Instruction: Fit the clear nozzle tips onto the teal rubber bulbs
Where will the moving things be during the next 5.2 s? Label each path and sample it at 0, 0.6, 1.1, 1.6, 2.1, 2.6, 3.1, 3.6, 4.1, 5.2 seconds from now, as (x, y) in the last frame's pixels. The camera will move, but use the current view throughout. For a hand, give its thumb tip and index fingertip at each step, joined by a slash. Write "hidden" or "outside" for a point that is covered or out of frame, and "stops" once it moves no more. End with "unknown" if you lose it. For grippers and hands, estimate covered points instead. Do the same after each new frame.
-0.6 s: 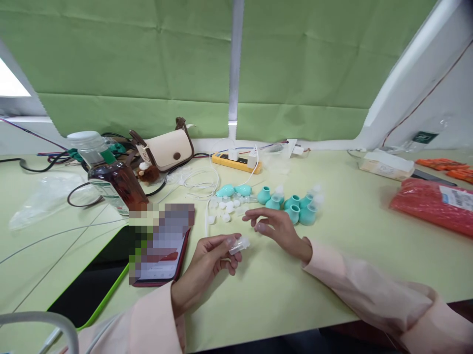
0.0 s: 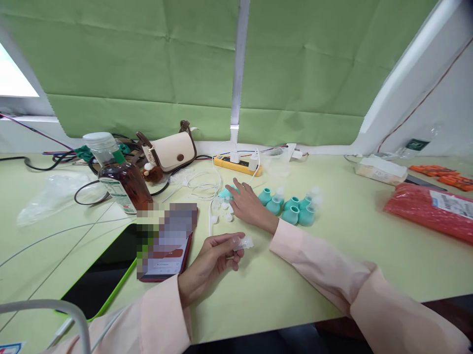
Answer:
teal rubber bulb: (225, 194) (225, 192) (240, 209) (274, 241) (275, 249) (273, 252) (269, 250) (266, 248) (241, 247) (230, 254)
clear plastic nozzle chamber: (242, 243) (244, 245) (243, 249) (245, 245) (247, 250) (246, 253) (244, 251) (240, 245) (235, 237) (237, 233)
left hand: (241, 238)/(246, 237) (241, 239)/(248, 240) (243, 243)/(248, 245) (248, 250)/(249, 240) (251, 250)/(252, 250) (254, 256)/(254, 253) (252, 256)/(254, 253) (251, 250)/(249, 240) (242, 241)/(243, 234) (240, 247)/(240, 235)
right hand: (234, 201)/(227, 187) (233, 195)/(228, 189) (242, 220)/(237, 203) (278, 253)/(267, 239) (264, 266)/(264, 246) (258, 264)/(261, 247) (255, 267)/(258, 245) (254, 271)/(256, 243) (254, 227)/(246, 216) (235, 216)/(232, 212)

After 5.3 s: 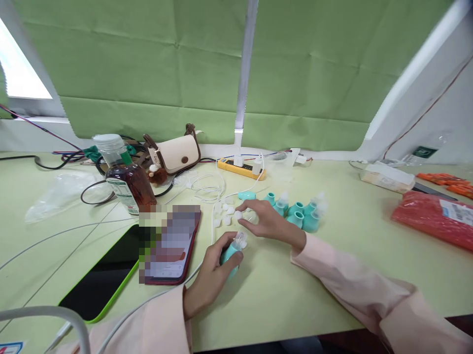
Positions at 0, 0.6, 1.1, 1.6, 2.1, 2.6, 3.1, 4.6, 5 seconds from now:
teal rubber bulb: (232, 260) (233, 264) (233, 267) (233, 270) (240, 268) (280, 227) stops
clear plastic nozzle chamber: (241, 240) (251, 261) (250, 266) (249, 267) (255, 258) (283, 215) hidden (287, 218) (287, 218)
white nozzle tip: (238, 214) (263, 256) (260, 261) (260, 263) (263, 250) (284, 206) (291, 212) stops
left hand: (243, 251)/(242, 241) (255, 272)/(253, 256) (253, 273)/(257, 263) (252, 272)/(258, 263) (261, 279)/(257, 249) (243, 250)/(250, 245) (248, 268)/(258, 274) (244, 267)/(253, 271) (243, 264)/(252, 268)
right hand: (240, 222)/(237, 215) (270, 261)/(257, 255) (267, 267)/(262, 272) (265, 270)/(253, 266) (267, 249)/(259, 246) (284, 202)/(290, 215) (274, 220)/(268, 212) (216, 214)/(215, 208) (220, 218)/(215, 209)

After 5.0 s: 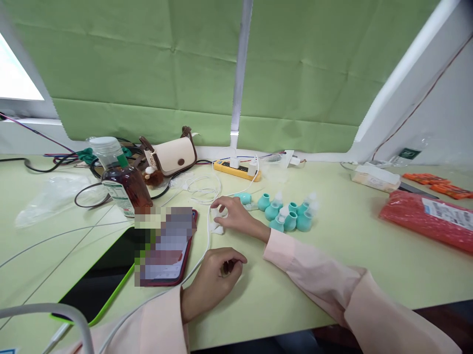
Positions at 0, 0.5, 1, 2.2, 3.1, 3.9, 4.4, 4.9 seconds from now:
clear plastic nozzle chamber: (218, 211) (232, 238) (231, 244) (234, 246) (242, 251) (243, 252) (243, 253) (245, 257)
left hand: (240, 263)/(249, 267) (232, 235)/(242, 244) (235, 242)/(236, 245) (236, 243)/(241, 241) (245, 253)/(249, 243) (248, 252)/(247, 237) (248, 251)/(248, 237) (249, 256)/(252, 242)
right hand: (217, 219)/(212, 210) (240, 239)/(238, 239) (233, 218)/(227, 217) (237, 234)/(235, 232) (251, 250)/(246, 243) (251, 248)/(249, 243) (250, 249)/(247, 244) (250, 252)/(248, 251)

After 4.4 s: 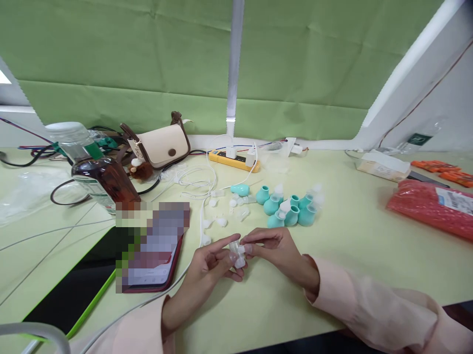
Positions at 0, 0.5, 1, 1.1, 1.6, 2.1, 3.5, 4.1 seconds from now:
teal rubber bulb: (240, 190) (240, 190) (240, 190) (240, 190) (240, 190) (240, 190) (231, 195) (261, 247)
clear plastic nozzle chamber: (237, 256) (239, 260) (241, 258) (240, 259) (238, 259) (225, 248) (226, 246) (224, 256)
left hand: (242, 255)/(244, 236) (244, 260)/(248, 241) (242, 256)/(249, 238) (243, 259)/(251, 241) (240, 256)/(248, 234) (225, 243)/(232, 231) (238, 250)/(237, 239) (232, 256)/(225, 276)
right hand: (245, 251)/(242, 245) (245, 255)/(243, 253) (244, 251)/(246, 258) (243, 256)/(243, 258) (239, 253)/(233, 259) (245, 237)/(235, 224) (236, 197)/(233, 191) (262, 249)/(251, 239)

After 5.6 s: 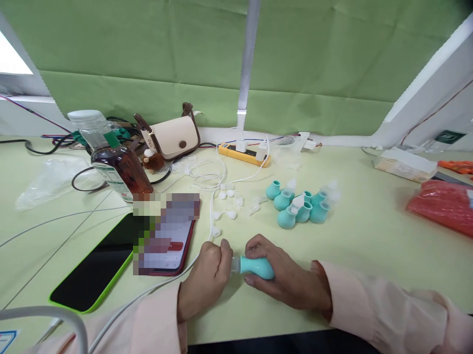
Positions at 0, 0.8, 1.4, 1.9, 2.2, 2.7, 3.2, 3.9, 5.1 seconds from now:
teal rubber bulb: (257, 267) (257, 274) (268, 230) (277, 244) (285, 248) (285, 246) (285, 250) (285, 254) (283, 258)
clear plastic nozzle chamber: hidden (238, 274) (253, 217) (260, 236) (262, 244) (261, 243) (262, 247) (262, 255) (261, 261)
white nozzle tip: (216, 232) (216, 232) hidden hidden hidden (242, 242) (247, 243) (250, 254) (251, 260)
right hand: (248, 276)/(246, 261) (246, 295)/(241, 264) (259, 233)/(262, 225) (268, 248)/(264, 237) (274, 254)/(268, 240) (274, 252)/(267, 240) (267, 256)/(263, 244) (269, 265)/(261, 253) (267, 270)/(261, 262)

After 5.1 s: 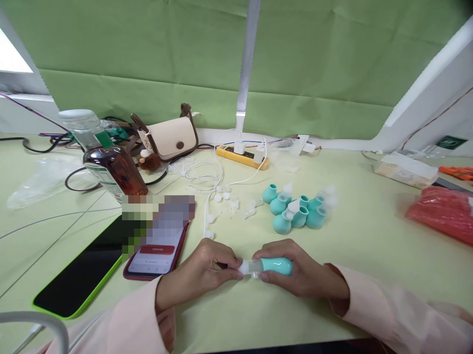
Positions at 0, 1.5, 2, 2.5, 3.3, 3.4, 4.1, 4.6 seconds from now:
teal rubber bulb: (276, 265) (319, 247) (344, 212) (334, 220) stops
clear plastic nozzle chamber: (254, 267) (330, 235) (356, 203) (346, 210) stops
white nozzle tip: (244, 266) (333, 225) (364, 194) (353, 203) (356, 206) stops
small clear valve piece: (249, 212) (249, 212) (249, 212) (249, 212) hidden hidden (229, 234) (223, 236)
left hand: (245, 275)/(242, 283) (221, 239)/(225, 231) (203, 240)/(210, 237) (219, 244)/(220, 247) (225, 245)/(226, 243) (225, 246)/(226, 242) (229, 242)/(228, 240) (228, 238)/(231, 234)
right hand: (260, 278)/(254, 269) (323, 245)/(317, 226) (347, 189)/(346, 201) (345, 208)/(341, 194) (237, 215)/(238, 217) (235, 215)/(237, 216) (231, 231)/(229, 237) (230, 219)/(227, 220)

